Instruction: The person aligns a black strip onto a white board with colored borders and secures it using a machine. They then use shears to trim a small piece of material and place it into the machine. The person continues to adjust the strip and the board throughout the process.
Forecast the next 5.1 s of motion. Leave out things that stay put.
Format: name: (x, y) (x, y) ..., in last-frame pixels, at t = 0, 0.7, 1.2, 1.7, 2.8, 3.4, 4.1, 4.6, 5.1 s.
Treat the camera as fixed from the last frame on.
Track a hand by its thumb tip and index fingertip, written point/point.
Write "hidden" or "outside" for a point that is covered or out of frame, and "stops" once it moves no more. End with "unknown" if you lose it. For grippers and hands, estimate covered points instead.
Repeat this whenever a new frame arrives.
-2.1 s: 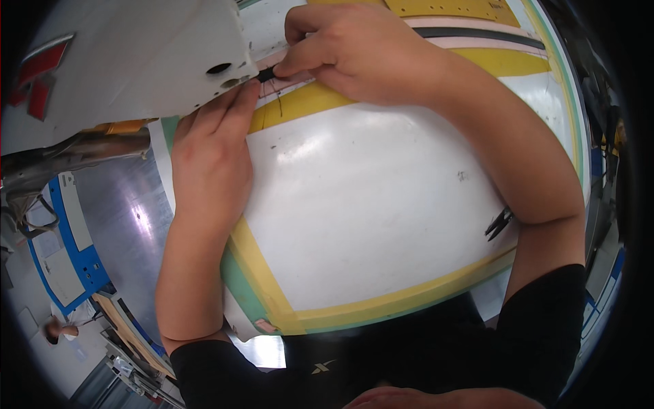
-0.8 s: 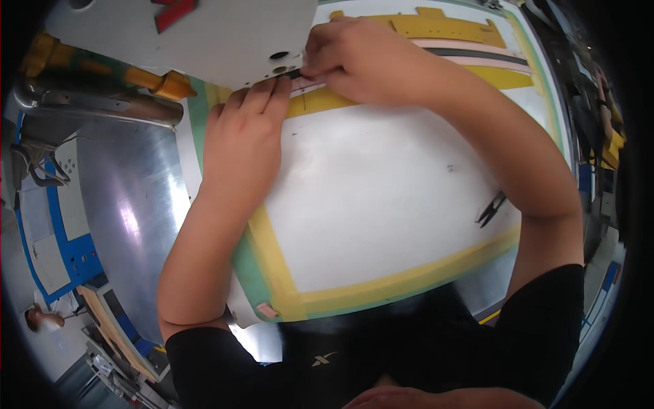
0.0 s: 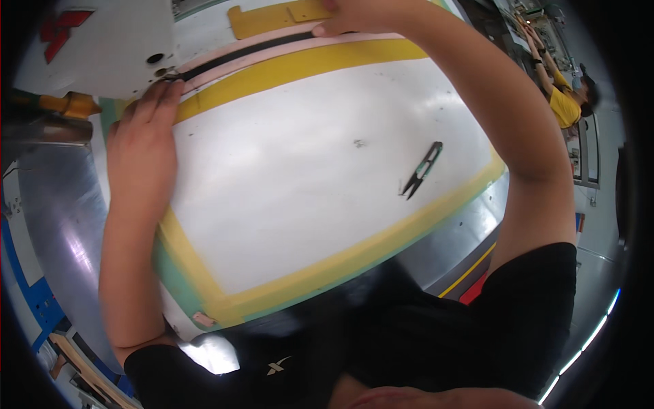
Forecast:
black strap with blue clasp: (286, 39) (309, 36) (316, 36) (321, 34) (318, 32) (314, 43) (304, 67) (276, 64) (251, 62)
left hand: (150, 124)/(171, 84) (141, 126)/(159, 87) (151, 128)/(166, 88) (150, 126)/(161, 89) (184, 116)/(169, 85) (201, 112)/(167, 78) (198, 112)/(174, 85) (172, 107)/(166, 98) (167, 104)/(167, 96)
right hand: (324, 32)/(339, 6) (435, 34)/(456, 26) (452, 42)/(448, 35) (449, 48)/(446, 35) (451, 41)/(449, 32) (306, 48)/(302, 34) (239, 78)/(229, 63) (221, 64)/(211, 43) (221, 64)/(194, 45)

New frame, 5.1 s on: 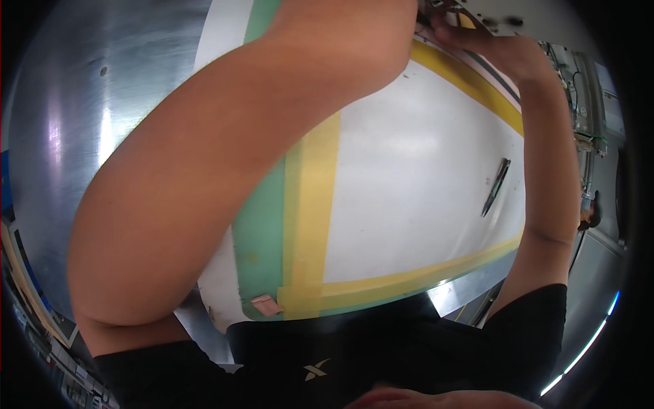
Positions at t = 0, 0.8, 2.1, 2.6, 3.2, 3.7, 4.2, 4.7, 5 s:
black strap with blue clasp: (490, 72) (518, 87) (507, 88) stops
left hand: (380, 16)/(371, 8) (388, 56)/(385, 46) (391, 60)/(399, 8) (391, 63)/(389, 11) (394, 64)/(392, 11) (393, 62)/(393, 11) (391, 59)/(390, 8) (395, 63)/(391, 12) (400, 64)/(393, 9)
right hand: (439, 35)/outside (445, 191)/(446, 188) (454, 68)/(453, 60) (451, 68)/(446, 49) (452, 74)/(445, 49) (453, 73)/(447, 50) (453, 70)/(445, 49) (450, 73)/(445, 52) (448, 67)/(442, 51)

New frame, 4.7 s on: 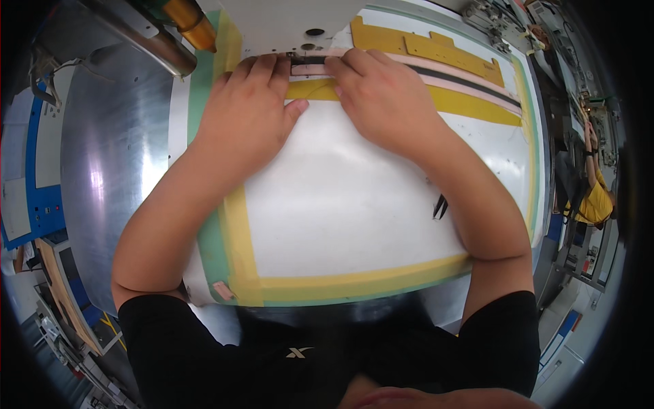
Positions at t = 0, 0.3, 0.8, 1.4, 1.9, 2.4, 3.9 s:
black strap with blue clasp: (421, 70) (425, 71) (442, 74) (416, 65) (414, 66) (415, 65) (423, 74)
right hand: (350, 87)/(341, 70) (348, 83)/(342, 70) (400, 87)/(392, 68) (483, 100)/(476, 86) (486, 108)/(480, 89) (487, 108)/(481, 90) (477, 153)/(477, 128)

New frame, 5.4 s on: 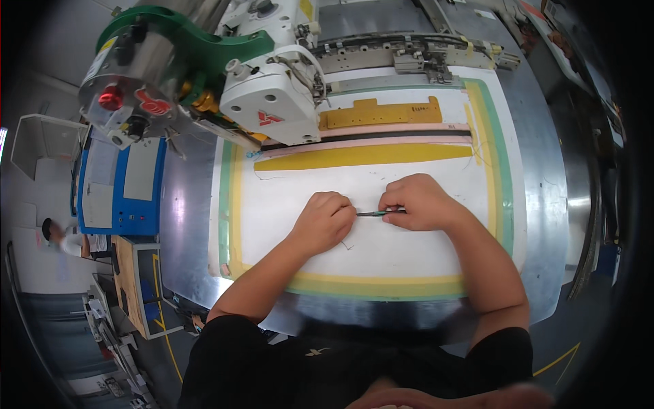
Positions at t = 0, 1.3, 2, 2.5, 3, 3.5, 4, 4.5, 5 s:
black and green thread snips: (383, 213) (381, 224) (386, 224) (385, 223) (381, 224) (346, 218) (283, 165) (279, 158) (284, 156)
left hand: (350, 219)/(352, 215) (241, 202)/(233, 179) (244, 202)/(236, 179) (243, 202)/(236, 179) (242, 201)/(234, 178) (239, 201)/(233, 178) (236, 203)/(230, 179) unknown
right hand: (388, 220)/(389, 213) (398, 232)/(408, 233) (403, 232)/(413, 233) (401, 230)/(412, 232) (396, 229)/(408, 228) (363, 224)/(369, 224) (291, 172)/(306, 167) (288, 164)/(302, 162) (292, 160)/(304, 160)

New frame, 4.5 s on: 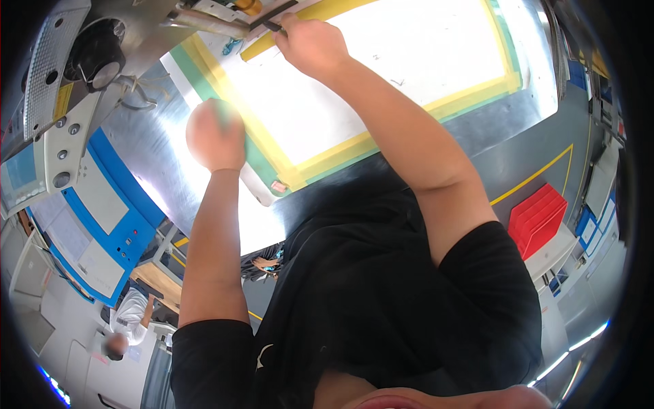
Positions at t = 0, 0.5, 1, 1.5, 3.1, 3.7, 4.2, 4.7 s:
black strap with blue clasp: (276, 11) (276, 11) (276, 11) (276, 11) (301, 9) (237, 40) (209, 55) (164, 61)
black and green thread snips: (278, 29) (283, 24) (281, 26) (275, 24) (350, 71) stops
right hand: (277, 36)/(288, 28) (280, 30)/(290, 26) (279, 30)/(284, 25) (276, 29)/(283, 23) (344, 75)/(348, 65) (343, 75)/(346, 64) (348, 74)/(352, 64) (354, 71)/(357, 64)

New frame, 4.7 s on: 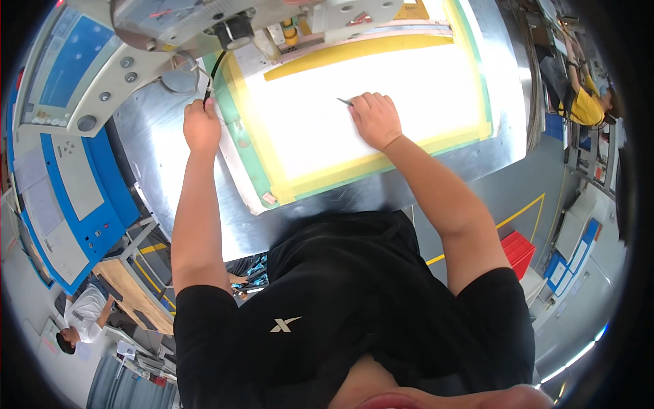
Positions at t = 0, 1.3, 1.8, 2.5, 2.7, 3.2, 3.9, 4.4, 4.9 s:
black strap with blue clasp: (222, 56) (218, 85) (242, 140) (377, 372) (403, 389) (412, 401) (403, 394) stops
black and green thread snips: (350, 103) (325, 110) (320, 155) stops
left hand: (210, 101)/(207, 104) (224, 156)/(230, 160) (256, 211)/(266, 189) (333, 378)/(359, 341) (337, 387)/(368, 352) (338, 391)/(361, 345) (334, 393)/(355, 344) (333, 395)/(357, 348) (330, 390)/(361, 361)
right hand: (352, 109)/(355, 103) (324, 114)/(325, 104) (297, 164)/(295, 161) (365, 377)/(331, 359) (385, 387)/(348, 370) (391, 395)/(353, 378) (384, 394)/(347, 374) (387, 391)/(347, 373) (392, 388)/(351, 372)

